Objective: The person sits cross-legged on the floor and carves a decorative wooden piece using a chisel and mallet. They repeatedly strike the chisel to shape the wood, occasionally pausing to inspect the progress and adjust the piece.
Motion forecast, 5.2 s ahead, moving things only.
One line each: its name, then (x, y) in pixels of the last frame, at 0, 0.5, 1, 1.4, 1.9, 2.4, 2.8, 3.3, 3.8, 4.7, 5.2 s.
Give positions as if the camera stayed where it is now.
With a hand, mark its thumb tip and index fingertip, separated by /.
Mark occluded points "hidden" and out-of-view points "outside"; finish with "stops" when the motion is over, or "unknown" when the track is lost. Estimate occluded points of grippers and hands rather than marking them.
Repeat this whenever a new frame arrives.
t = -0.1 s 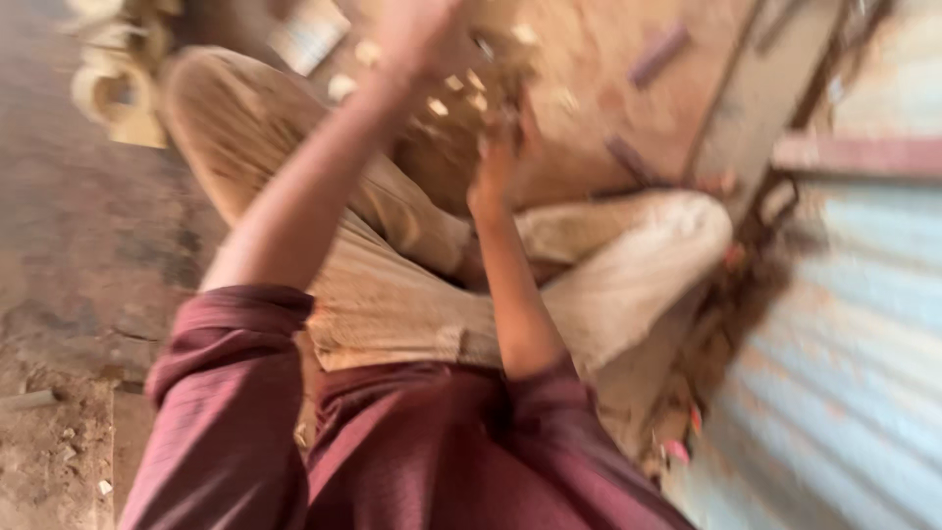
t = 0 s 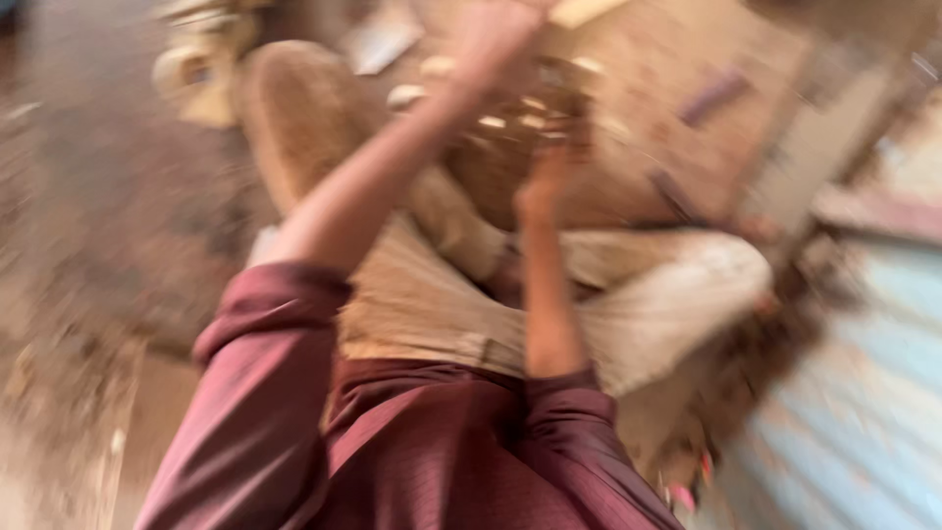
carved wooden scroll piece with a long curved tip: (518, 91) (557, 67) (554, 77) (549, 71) (538, 78) (534, 63) (537, 79) (534, 79) (506, 81) (433, 142) (477, 134)
dark purple sandpaper stick: (560, 136) (581, 112) (585, 106) (582, 104) (573, 111) (565, 113) (567, 112) (566, 111) (509, 168) (621, 200) (583, 170)
left hand: (545, 67)/(541, 20) (586, 58)/(562, 16) (583, 53)/(559, 12) (586, 64)/(553, 17) (566, 58)/(545, 15) (561, 55)/(544, 4) (574, 75)/(544, 19) (570, 68)/(542, 18) (543, 61)/(529, 10) (431, 158)/(396, 88) (473, 126)/(429, 115)
right hand: (566, 126)/(580, 104) (586, 98)/(593, 74) (582, 100)/(583, 77) (579, 94)/(576, 83) (574, 101)/(575, 80) (568, 102)/(574, 78) (570, 100)/(577, 76) (568, 93)/(567, 77) (510, 192)/(519, 161) (609, 223)/(627, 204) (590, 194)/(594, 166)

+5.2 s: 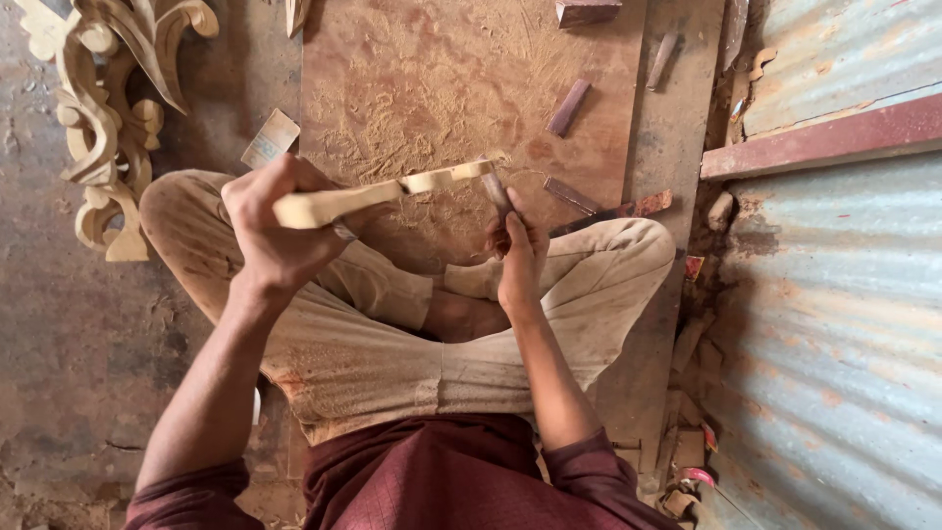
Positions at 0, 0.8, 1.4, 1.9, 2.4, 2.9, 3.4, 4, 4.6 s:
carved wooden scroll piece with a long curved tip: (375, 194) (422, 178) (407, 175) (402, 169) (398, 166) (401, 169) (399, 170) (398, 171) (415, 163)
dark purple sandpaper stick: (499, 197) (484, 188) (471, 171) (474, 179) (467, 182) (467, 182) (465, 182) (465, 183) (478, 163)
left hand: (369, 189)/(327, 191) (424, 163)/(416, 156) (442, 147)/(438, 123) (429, 125)/(423, 118) (424, 122)/(429, 88) (422, 121)/(423, 104) (421, 124)/(420, 105) (421, 123)/(419, 106) (441, 125)/(442, 98)
right hand: (512, 216)/(508, 191) (488, 197)/(481, 180) (461, 172)/(466, 175) (475, 187)/(475, 165) (457, 201)/(470, 151) (458, 196)/(471, 150) (457, 197)/(468, 152) (456, 196)/(468, 152) (467, 186)/(478, 140)

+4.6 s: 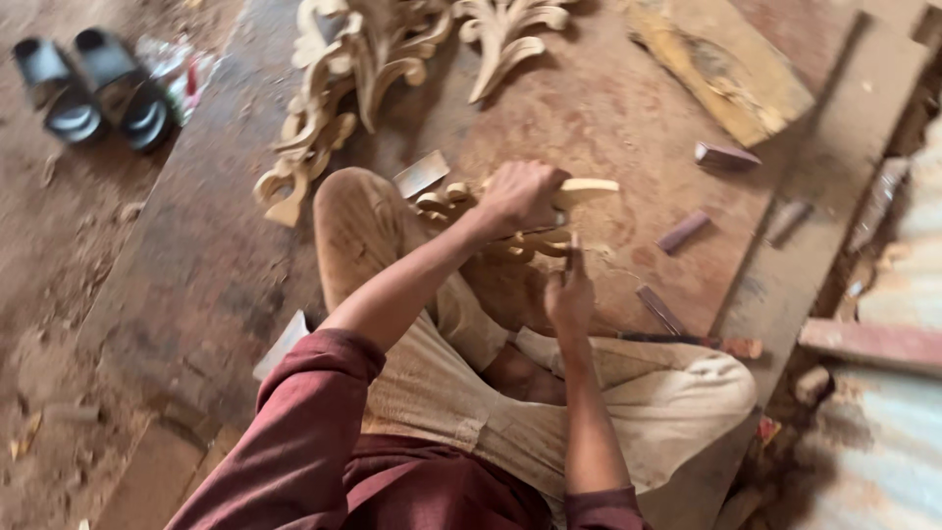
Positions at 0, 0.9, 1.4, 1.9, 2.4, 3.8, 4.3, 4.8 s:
left hand: (554, 209)/(563, 187) (562, 196)/(566, 179) (561, 189)/(562, 174) (558, 198)/(558, 181) (557, 193)/(557, 175) (560, 195)/(559, 171) (558, 193)/(561, 169) (552, 191)/(556, 173)
right hand: (554, 269)/(579, 233) (556, 266)/(580, 232) (549, 266)/(569, 230) (554, 266)/(560, 251) (550, 271)/(567, 237) (556, 264)/(573, 227) (550, 255)/(558, 233) (554, 260)/(557, 242)

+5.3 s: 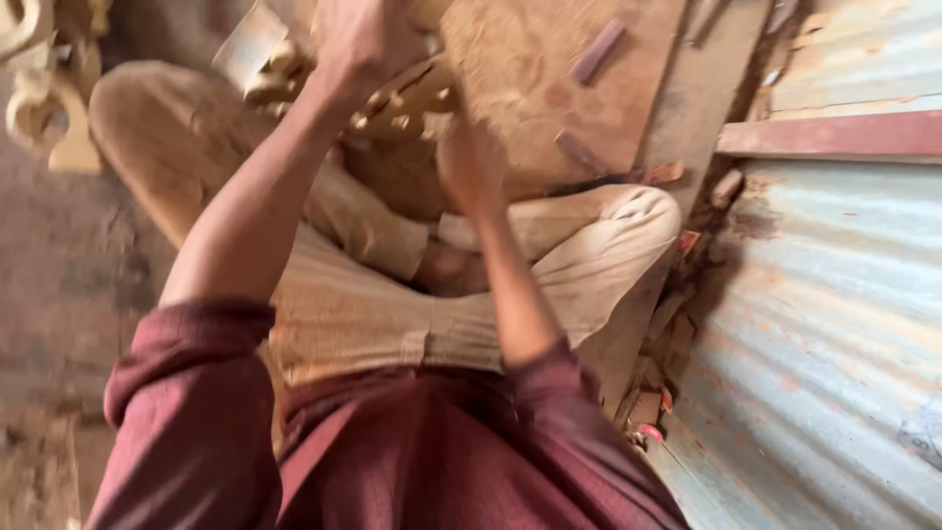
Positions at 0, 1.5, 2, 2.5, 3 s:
dark purple sandpaper stick: (458, 103) (460, 97) (459, 119) (478, 94) (453, 106)
right hand: (450, 130)/(455, 114) (455, 144)/(465, 92) (459, 142)/(466, 91) (476, 132)/(478, 89) (449, 145)/(458, 95)

